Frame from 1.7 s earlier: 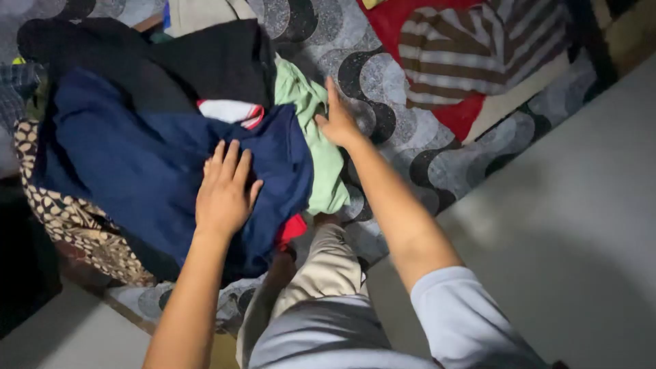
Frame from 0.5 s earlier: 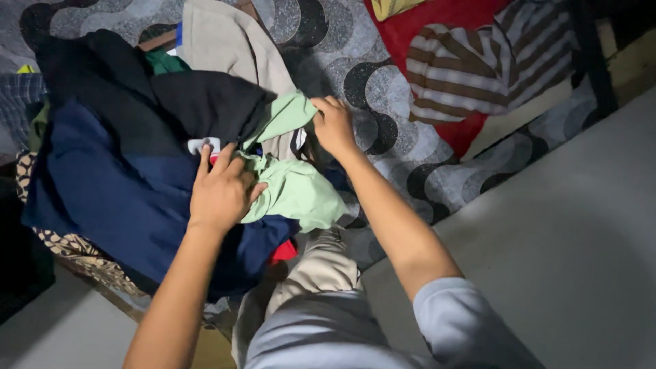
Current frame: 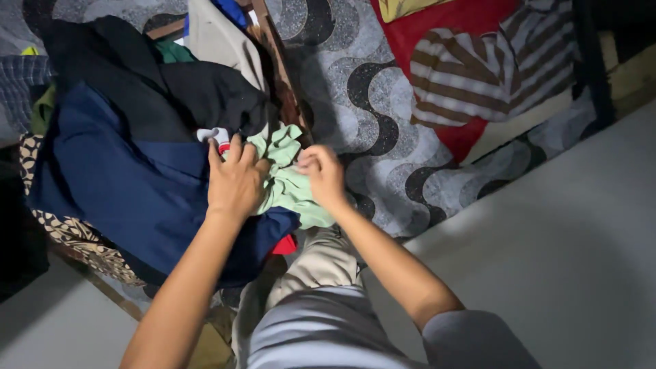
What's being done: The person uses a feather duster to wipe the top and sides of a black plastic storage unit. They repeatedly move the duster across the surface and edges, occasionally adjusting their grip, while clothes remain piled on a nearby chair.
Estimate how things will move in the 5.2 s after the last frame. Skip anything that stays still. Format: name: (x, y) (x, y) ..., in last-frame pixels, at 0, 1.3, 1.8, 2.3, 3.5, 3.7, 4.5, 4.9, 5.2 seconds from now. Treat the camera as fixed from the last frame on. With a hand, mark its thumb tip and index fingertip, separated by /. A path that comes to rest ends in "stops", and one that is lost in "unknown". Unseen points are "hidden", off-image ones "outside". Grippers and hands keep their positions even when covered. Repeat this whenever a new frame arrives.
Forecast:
brown feather duster: hidden (191, 158) (199, 134) (185, 176) outside outside outside outside outside
light green garment: (287, 179) (290, 147) stops
left hand: (265, 174)/(260, 169) (242, 194)/(243, 177) (197, 257)/(176, 234) (186, 290)/(174, 264) outside outside outside outside outside
right hand: (311, 160)/(302, 155) (231, 193)/(219, 165) (260, 205)/(269, 192) (239, 240)/(254, 230) outside outside outside outside outside

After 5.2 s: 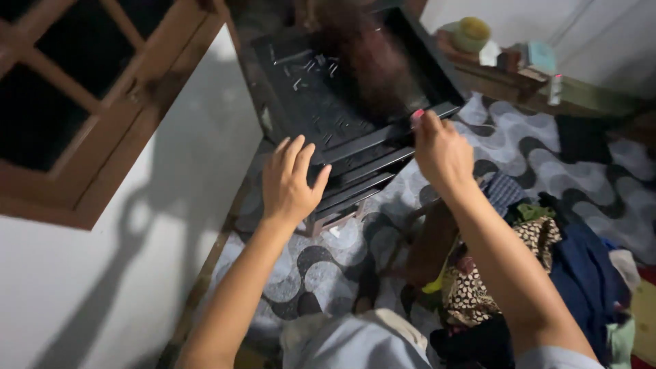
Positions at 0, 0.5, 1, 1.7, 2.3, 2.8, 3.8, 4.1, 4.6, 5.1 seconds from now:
brown feather duster: (381, 67) (363, 84) (359, 108) (338, 105) (378, 226) (321, 176) (359, 174) (368, 178) (391, 180) (323, 219)
left hand: (328, 165)/(313, 145) (332, 157)/(320, 136) (332, 162)/(321, 140) (331, 159)/(319, 139) (310, 197)/(293, 165) (297, 251)/(292, 221) (321, 233)/(317, 205) (335, 240)/(330, 213) (348, 256)/(337, 230) (331, 261)/(321, 235)
right hand: (415, 126)/(424, 122) (413, 136)/(415, 124) (416, 152)/(418, 135) (395, 150)/(395, 130) (410, 286)/(411, 266) (330, 202)/(329, 187) (391, 212)/(392, 198) (390, 221)/(392, 214) (409, 201)/(405, 202) (345, 242)/(345, 237)

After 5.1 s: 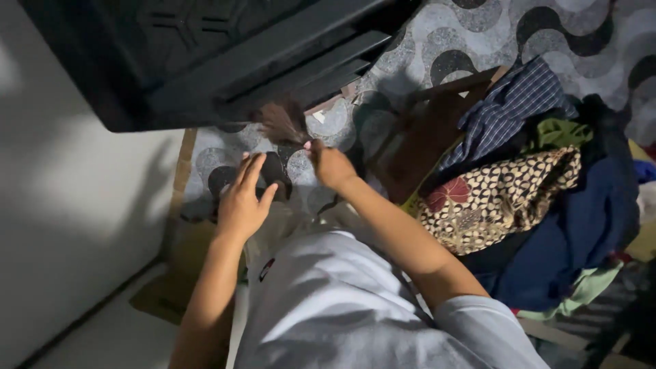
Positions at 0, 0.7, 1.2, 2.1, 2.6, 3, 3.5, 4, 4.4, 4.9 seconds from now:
brown feather duster: (287, 125) (313, 144) (316, 176) (252, 57) (224, 84) outside outside outside outside outside
left hand: (276, 187)/(265, 155) (225, 154)/(227, 124) (224, 177)/(229, 148) (186, 139)/(194, 111) (195, 125)/(206, 107) (143, 29)/outside (162, 29)/outside (164, 13)/outside (166, 14)/outside (158, 15)/outside
right hand: (310, 156)/(313, 149) (321, 175)/(326, 179) (330, 214)/(339, 219) (278, 133)/(289, 125) (259, 166)/(270, 146) (245, 120)/(241, 82) (316, 32)/outside (341, 96)/(359, 68) (382, 69)/(403, 55) (343, 135)/(362, 111)

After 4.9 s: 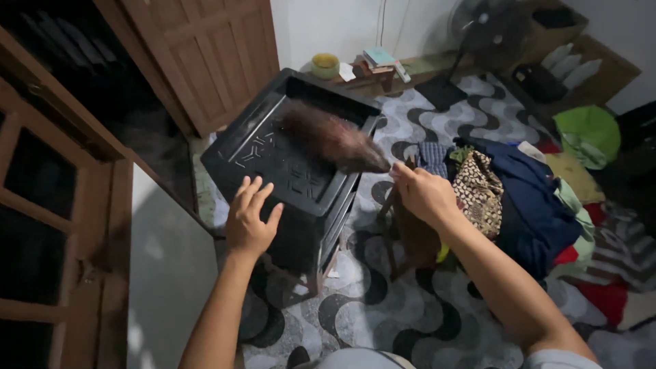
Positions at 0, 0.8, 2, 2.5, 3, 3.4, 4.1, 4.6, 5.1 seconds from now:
brown feather duster: (340, 144) (281, 162) (338, 225) (377, 139) (345, 233) (362, 208) (370, 254) (367, 184) (335, 164)
left hand: (282, 205)/(272, 186) (283, 205)/(272, 186) (330, 244)/(309, 213) (351, 297)/(340, 268) (348, 290)/(339, 263) (343, 287)/(336, 263) (350, 281)/(348, 261) (392, 202)/(387, 187) (374, 144)/(360, 129)
right hand: (396, 181)/(393, 167) (345, 185)/(340, 168) (368, 249)/(364, 243) (397, 166)/(399, 164) (389, 259)/(386, 253) (389, 227)/(391, 223) (411, 274)/(412, 270) (387, 196)/(388, 204) (364, 169)/(367, 178)

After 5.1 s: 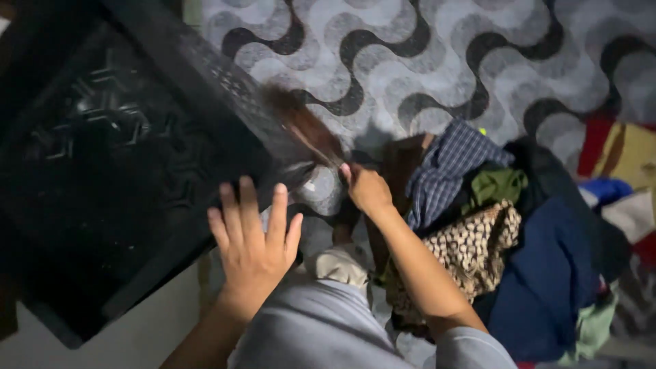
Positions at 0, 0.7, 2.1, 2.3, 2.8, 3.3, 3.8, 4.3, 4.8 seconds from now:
brown feather duster: (313, 133) (307, 122) (142, 137) (183, 93) (111, 175) (189, 114) (155, 159) (34, 220) (121, 80)
left hand: (300, 215)/(283, 184) (312, 209)/(309, 187) (144, 279)/(101, 260) (145, 279)/(102, 260) (144, 266)/(100, 234) (139, 270)/(94, 234) (136, 262)/(87, 240) (111, 265)/(66, 247) (110, 276)/(63, 253)
right hand: (343, 167)/(349, 172) (343, 165)/(344, 155) (243, 235)/(250, 204) (283, 211)/(289, 184) (205, 226)/(203, 206) (280, 205)/(272, 164) (281, 250)/(268, 215) (162, 306)/(136, 275) (222, 187)/(201, 145)

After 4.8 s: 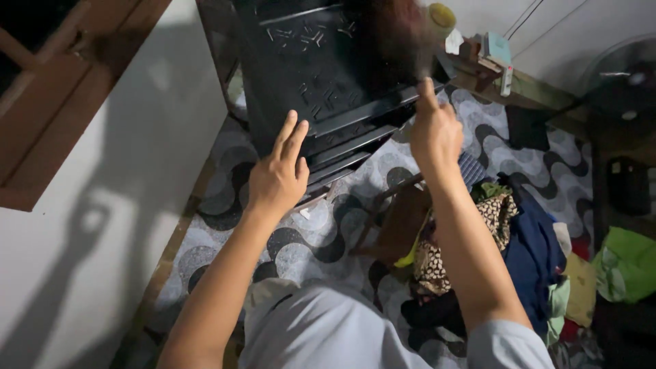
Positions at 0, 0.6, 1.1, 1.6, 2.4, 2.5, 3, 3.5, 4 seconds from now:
brown feather duster: (410, 36) (455, 36) (336, 63) (439, 48) (243, 118) (235, 124) (250, 181) (252, 142) (225, 90)
left hand: (301, 162)/(309, 123) (305, 163)/(310, 122) (309, 166)/(314, 128) (312, 168)/(316, 129) (299, 183)/(291, 180) (284, 179)/(276, 174) (292, 211)/(285, 211) (275, 171)/(273, 163) (252, 135)/(237, 119)
right hand: (421, 108)/(424, 80) (460, 113)/(468, 84) (376, 151)/(368, 124) (440, 133)/(443, 106) (324, 193)/(312, 176) (320, 173)/(316, 147) (305, 153)/(302, 114) (298, 154)/(316, 117) (299, 154)/(299, 115)

